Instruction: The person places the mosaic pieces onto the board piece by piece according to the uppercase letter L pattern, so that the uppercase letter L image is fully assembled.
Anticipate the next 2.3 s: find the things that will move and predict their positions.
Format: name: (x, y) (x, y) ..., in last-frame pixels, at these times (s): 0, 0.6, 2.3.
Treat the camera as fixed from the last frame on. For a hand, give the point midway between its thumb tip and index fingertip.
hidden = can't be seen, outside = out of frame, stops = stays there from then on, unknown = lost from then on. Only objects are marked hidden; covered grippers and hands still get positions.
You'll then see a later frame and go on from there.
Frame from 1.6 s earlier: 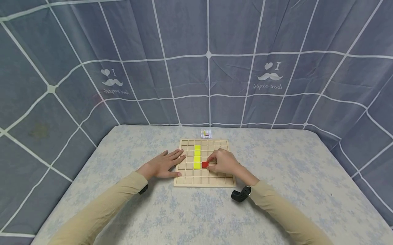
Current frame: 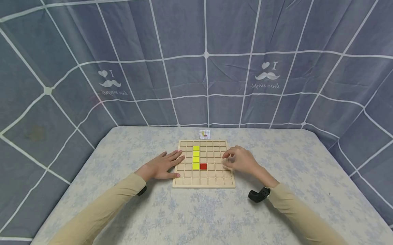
red square mosaic tile: hidden (235, 165) (229, 160)
right hand: (221, 161) (235, 164) (230, 161)

